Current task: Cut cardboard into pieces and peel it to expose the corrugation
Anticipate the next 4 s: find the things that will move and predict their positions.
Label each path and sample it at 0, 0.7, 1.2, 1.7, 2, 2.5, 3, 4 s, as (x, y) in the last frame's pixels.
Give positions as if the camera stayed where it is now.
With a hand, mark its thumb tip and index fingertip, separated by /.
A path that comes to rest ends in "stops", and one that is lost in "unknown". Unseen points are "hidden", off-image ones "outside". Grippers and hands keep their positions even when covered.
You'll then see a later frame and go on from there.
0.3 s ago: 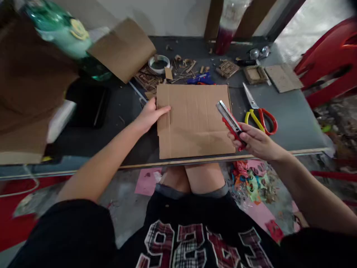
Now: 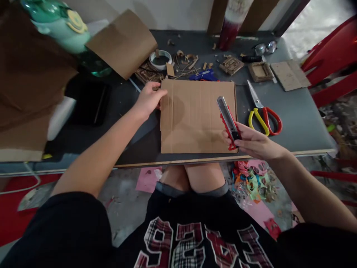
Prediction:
red utility knife: (229, 123) (212, 123) (187, 112) (187, 112) (191, 121) (204, 125) (186, 126) (187, 127)
left hand: (167, 92)/(163, 87) (159, 87)/(161, 83) (187, 109)/(195, 110) (191, 116)/(194, 114) (197, 132)/(194, 118) (180, 97)/(172, 85) (169, 87)/(166, 86) (178, 97)/(167, 90)
right hand: (233, 141)/(224, 130) (221, 138)/(210, 128) (200, 130)/(190, 125) (199, 125)/(195, 127) (201, 120)/(196, 122) (203, 134)/(199, 124) (189, 128)/(182, 123) (190, 128)/(186, 125)

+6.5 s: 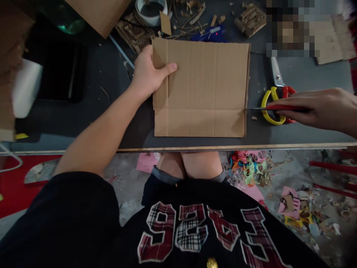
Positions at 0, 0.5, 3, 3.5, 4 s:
large cardboard sheet: (201, 89) (200, 79) hidden hidden (196, 85)
red utility knife: (278, 109) (253, 107) (262, 110) (277, 111) (286, 113)
left hand: (176, 69)/(167, 54) (163, 52)/(157, 34) unknown
right hand: (284, 112)/(269, 102) (251, 113)/(242, 102) (264, 110)/(255, 109) (276, 112)/(267, 108) (280, 115)/(271, 105)

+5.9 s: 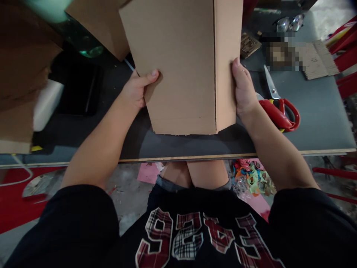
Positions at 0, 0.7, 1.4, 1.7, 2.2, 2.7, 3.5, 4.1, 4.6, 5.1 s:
large cardboard sheet: (187, 63) (185, 66) (184, 63) (183, 66) (205, 62) (195, 69) (186, 74) (187, 55) (181, 58) (180, 57)
red utility knife: (274, 114) (274, 114) (274, 114) (274, 114) (274, 114) (274, 114) (274, 114) (274, 114) (274, 114) (275, 105)
left hand: (155, 75)/(154, 54) (153, 71)/(155, 52) (163, 70)/(146, 57) (159, 67)/(140, 50) (165, 69)/(158, 40) (175, 79)/(170, 68) (183, 82)/(177, 73) (150, 69)/(149, 55) (148, 70)/(148, 56) (150, 66)/(146, 54)
right hand: (233, 57)/(218, 69) (233, 56)/(216, 70) (227, 58)/(232, 76) (229, 52)/(226, 67) unknown

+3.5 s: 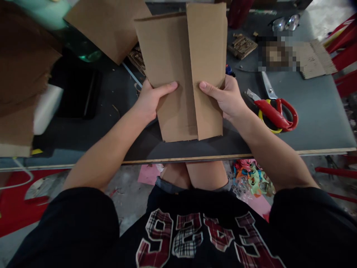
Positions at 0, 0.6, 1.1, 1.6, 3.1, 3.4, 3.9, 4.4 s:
large cardboard sheet: (181, 76) (182, 57) (177, 60) (176, 59) (161, 35) (168, 40) (176, 45) (176, 45)
red utility knife: (271, 112) (271, 112) (271, 112) (272, 105) (291, 95) stops
red and yellow scissors: (274, 101) (274, 101) (274, 101) (274, 101) (264, 136) (249, 130) hidden hidden
left hand: (179, 84)/(173, 75) (147, 72)/(145, 58) (145, 73)/(145, 59) (147, 69)/(142, 57) (128, 53)/(133, 53) (133, 55)/(137, 54) (138, 58)/(139, 56) (140, 60)/(137, 54)
right hand: (198, 84)/(199, 78) (221, 65)/(219, 67) unknown

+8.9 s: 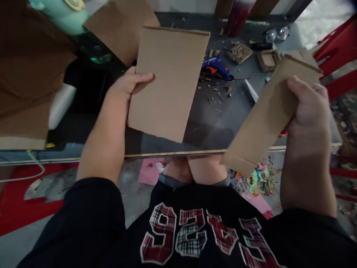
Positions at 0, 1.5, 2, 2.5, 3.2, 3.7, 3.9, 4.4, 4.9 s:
red and yellow scissors: (253, 95) (253, 95) (261, 111) (244, 116) (223, 109) (224, 109) (222, 109) (225, 113) (223, 112)
long cardboard strip: (271, 113) (207, 67) (217, 39) (206, 49) (212, 51) (212, 54) (212, 55) (218, 55) (217, 54)
left hand: (155, 80)/(157, 75) (181, 83)/(175, 72) (179, 79)/(173, 65) (174, 77)/(170, 67) (183, 84)/(177, 65) (183, 81)/(175, 62) (183, 82)/(177, 66) (185, 87)/(181, 74) (185, 87)/(183, 76)

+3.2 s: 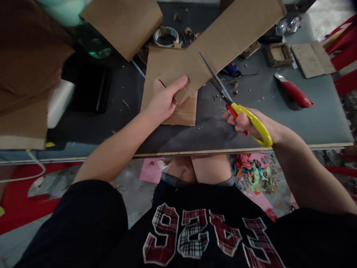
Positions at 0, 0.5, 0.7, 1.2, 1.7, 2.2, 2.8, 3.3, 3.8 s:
long cardboard strip: (222, 43) (222, 46) (222, 48) (229, 48) (228, 47) (240, 47) (242, 49) (245, 52) (233, 77)
left hand: (189, 80)/(182, 59) (189, 77)/(181, 56) (189, 78)/(183, 60) (190, 83)/(186, 70) (191, 84)/(189, 71) (193, 87)/(193, 72) (196, 91)/(194, 78) (200, 91)/(194, 83) (197, 90)/(191, 79)
right hand: (236, 117)/(229, 125) (238, 115)/(228, 123) (236, 114)/(228, 125) (230, 113)/(234, 131) (223, 115)/(236, 132) (239, 105)/(223, 127) (217, 114)/(238, 128) (215, 111)/(230, 130) (212, 106)/(226, 127)

